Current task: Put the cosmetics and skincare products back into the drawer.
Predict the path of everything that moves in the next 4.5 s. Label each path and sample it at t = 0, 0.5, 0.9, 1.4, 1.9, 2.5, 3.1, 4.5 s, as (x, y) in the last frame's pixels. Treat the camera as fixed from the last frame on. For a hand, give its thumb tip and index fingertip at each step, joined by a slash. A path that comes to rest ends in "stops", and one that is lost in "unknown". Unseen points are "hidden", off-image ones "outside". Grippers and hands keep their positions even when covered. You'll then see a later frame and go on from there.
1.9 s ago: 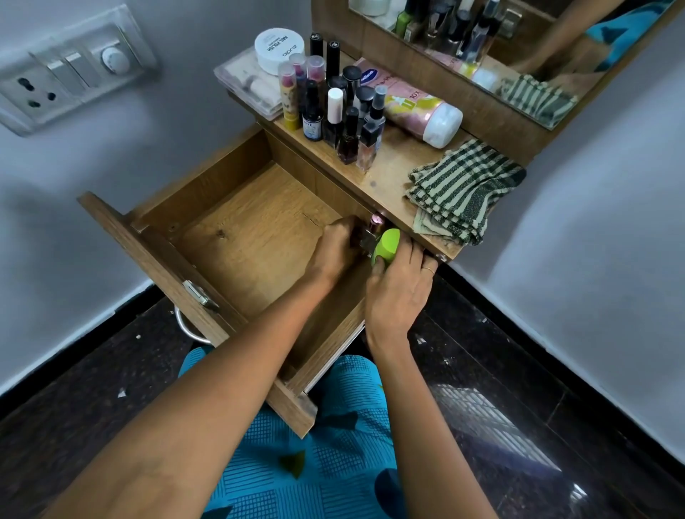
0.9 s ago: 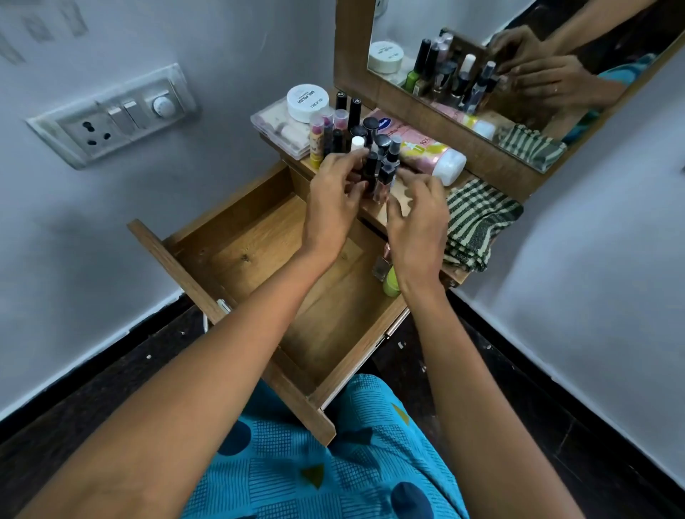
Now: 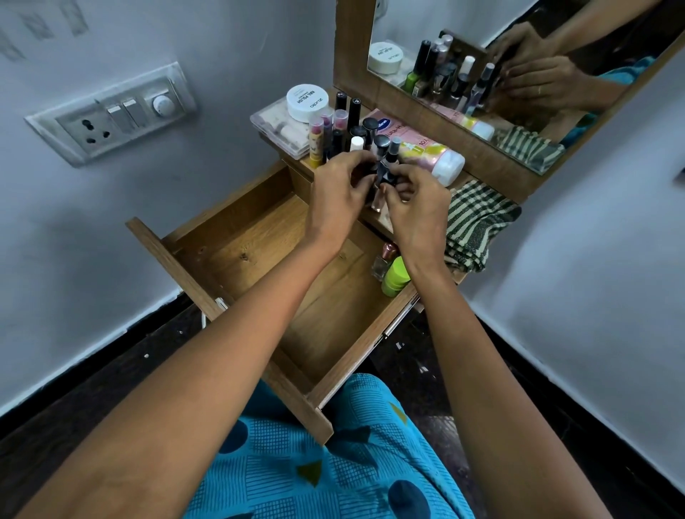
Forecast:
dark nail polish with black cap: (368, 182) (365, 251) (366, 275) (369, 275) (372, 283) (374, 289) stops
pale pink nail polish with black cap: (382, 188) (379, 263) (386, 283) (388, 288) (390, 294) stops
dark nail polish with white cap: (356, 144) (356, 144) (356, 144) (356, 144) (356, 144) (356, 144) (356, 144) (368, 190)
small bluish spray bottle: (393, 153) (393, 153) (393, 153) (393, 153) (393, 153) (393, 153) (393, 153) (376, 214)
left hand: (372, 173)/(373, 150) (375, 247)/(378, 229) (372, 276)/(377, 260) (374, 282)/(382, 268) (371, 291)/(379, 277) (367, 291)/(375, 284) (358, 285)/(368, 275) (365, 189)/(369, 170)
right hand: (384, 184)/(394, 161) (381, 261)/(385, 243) (389, 291)/(390, 272) (393, 280)/(391, 277) (407, 292)/(400, 290) (418, 301)/(406, 287) (414, 289)/(402, 274) (381, 189)/(385, 174)

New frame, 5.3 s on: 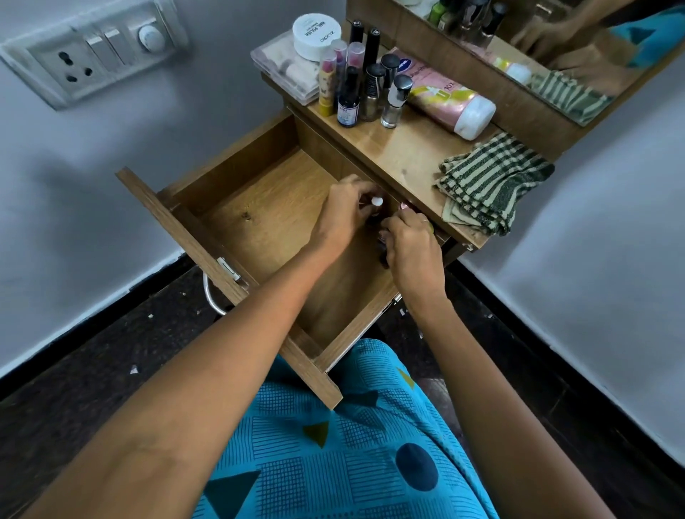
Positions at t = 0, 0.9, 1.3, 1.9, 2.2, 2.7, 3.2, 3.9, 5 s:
dark bottle with pale label: (349, 102) (349, 102) (349, 102) (363, 89) (359, 99) (359, 170) (360, 193) (370, 197) (370, 202)
silvery nail polish with dark cap: (395, 102) (395, 102) (395, 102) (394, 101) (394, 111) (379, 192) (373, 221) (374, 227) (377, 226)
yellow lip balm tube: (326, 85) (326, 85) (326, 85) (326, 85) (326, 85) (326, 85) (326, 85) (326, 85) (316, 74)
left hand: (373, 205)/(379, 191) (381, 211)/(387, 195) (368, 157)/(371, 149) (358, 84)/(360, 53) (363, 97)/(368, 77) (363, 166)/(369, 154) (365, 196)/(373, 187) (370, 199)/(376, 188) (329, 68)/(318, 35)
right hand: (388, 226)/(388, 225) (397, 245)/(393, 219) (395, 194)/(390, 187) (398, 93)/(405, 64) (395, 105)/(402, 79) (380, 189)/(382, 166) (379, 226)/(375, 215) (383, 237)/(378, 227) (364, 44)/(370, 13)

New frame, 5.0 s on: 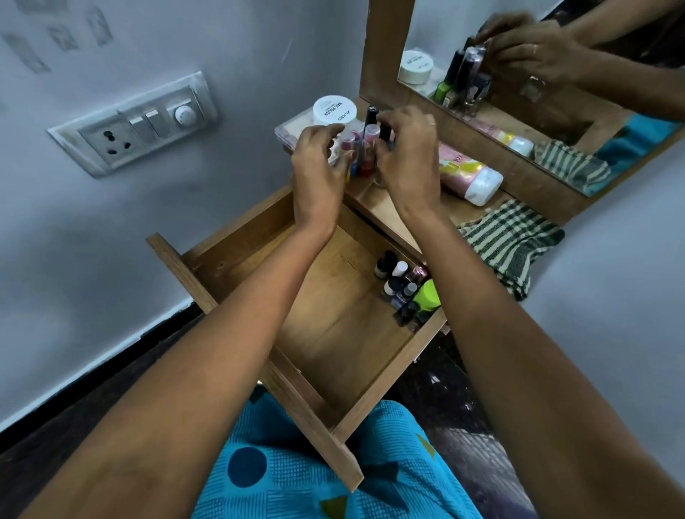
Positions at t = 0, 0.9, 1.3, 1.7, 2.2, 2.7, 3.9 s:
yellow lip balm tube: (335, 153) (349, 213) (360, 249) (363, 256) (368, 254) (366, 247) (374, 255)
red lip balm tube with pink cap: (369, 150) (367, 212) (374, 261) (380, 276) stops
left hand: (347, 148)/(338, 120) (354, 199)/(345, 177) (360, 242)/(365, 223) (366, 250)/(376, 234) (373, 250)/(379, 234) (373, 245)/(378, 228) (391, 168)/(387, 143)
right hand: (380, 128)/(384, 102) (373, 186)/(374, 167) (376, 253)/(375, 236) (383, 275)/(384, 268) (388, 282)/(389, 275) (389, 280)/(388, 272) (408, 161)/(399, 139)

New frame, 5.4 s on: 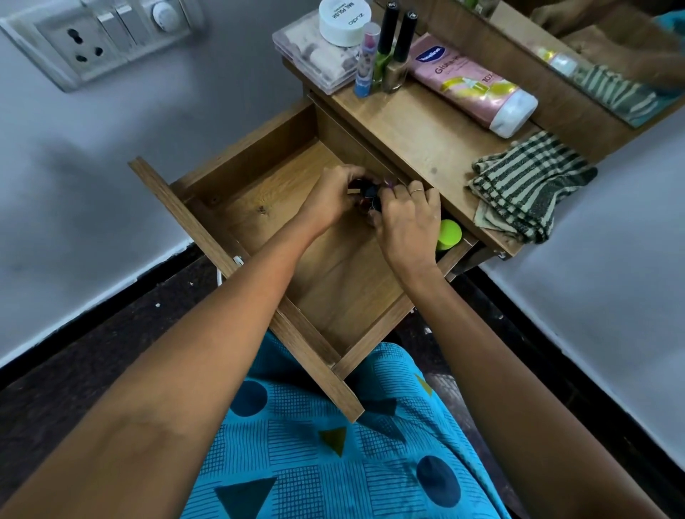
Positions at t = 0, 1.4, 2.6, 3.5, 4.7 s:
blue lip balm tube with pink cap: hidden hidden (373, 66) (351, 145) (371, 171)
gold nail polish with tall black cap: (398, 59) (398, 59) (397, 77) (351, 188) (351, 198)
left hand: (363, 199)/(377, 180) (355, 198)/(363, 167) (377, 48)/(371, 18) (353, 143)/(355, 125) (355, 183)/(365, 173)
right hand: (376, 224)/(388, 211) (379, 193)/(387, 177) (410, 37)/(411, 13) (352, 184)/(347, 165) (352, 194)/(351, 183)

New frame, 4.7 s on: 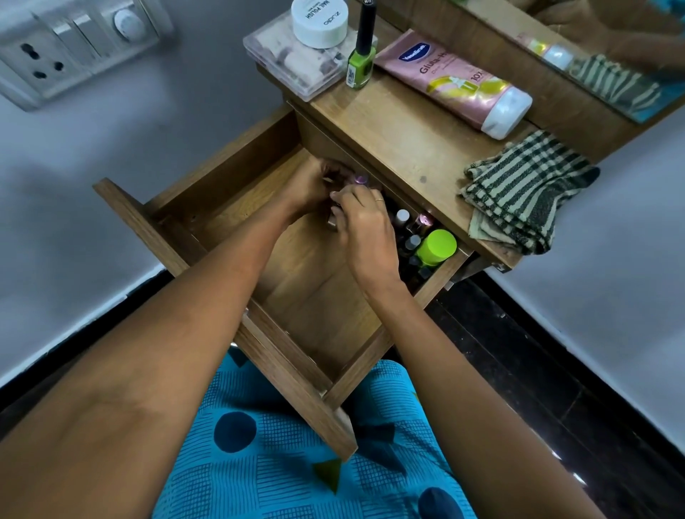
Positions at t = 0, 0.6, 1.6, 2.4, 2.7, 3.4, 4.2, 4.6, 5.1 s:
gold nail polish with tall black cap: (336, 212) (333, 209) (341, 198) stops
clear plastic box: (298, 56) (298, 56) (298, 56) (273, 34) (270, 38) (253, 77) (227, 177) (256, 192) (266, 186)
round white jar: (320, 19) (320, 19) (320, 19) (320, 19) (308, 10) (286, 40) (262, 157) (278, 191) (284, 196)
left hand: (341, 194)/(352, 182) (325, 212)/(340, 191) (335, 210)/(341, 182) (278, 60)/(276, 73) (283, 54)/(276, 63) (255, 86)/(250, 92) (230, 198)/(224, 187) (242, 213)/(242, 207) (245, 206)/(265, 200)
right hand: (337, 207)/(336, 196) (339, 203)/(336, 189) (372, 255)/(361, 244) (294, 45)/(296, 8) (294, 13)/outside (267, 49)/(284, 3) (241, 183)/(258, 135) (260, 210)/(279, 168) (272, 212)/(286, 178)

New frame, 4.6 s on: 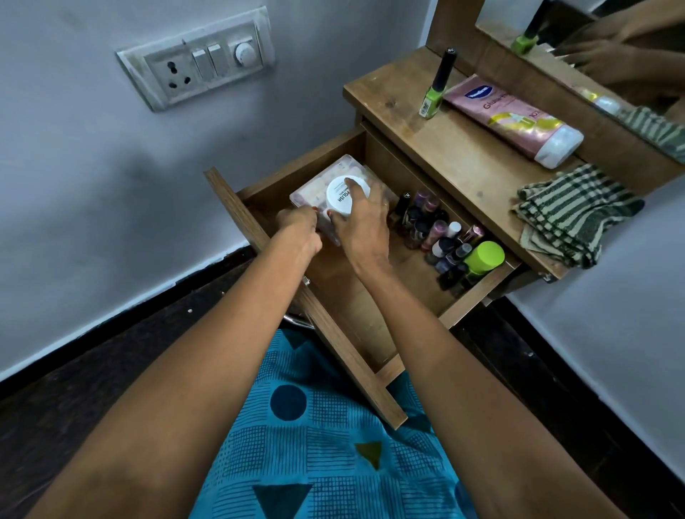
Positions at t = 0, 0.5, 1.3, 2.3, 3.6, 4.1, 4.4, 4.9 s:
green nail polish with tall black cap: (436, 90) (436, 90) (436, 90) (436, 90) (418, 104) (389, 176) (393, 189) (393, 197)
clear plastic box: (330, 193) (336, 191) (350, 191) (359, 207) (359, 207) (359, 207) (345, 191) (347, 196)
round white jar: (346, 195) (348, 202) (354, 187) (358, 162) hidden (362, 167) stops
left hand: (313, 210)/(311, 206) (315, 205)/(331, 203) (325, 201)/(333, 194) (347, 180)/(350, 167) (414, 121)/(410, 105) (373, 188)/(378, 176) (367, 210)/(366, 197) (360, 227)/(357, 199)
right hand: (331, 208)/(351, 175) (338, 213)/(353, 186) (346, 203)/(366, 180) (373, 162)/(365, 174) (429, 68)/(428, 69) (395, 153)/(394, 150) (397, 169)/(398, 156) (409, 160)/(405, 155)

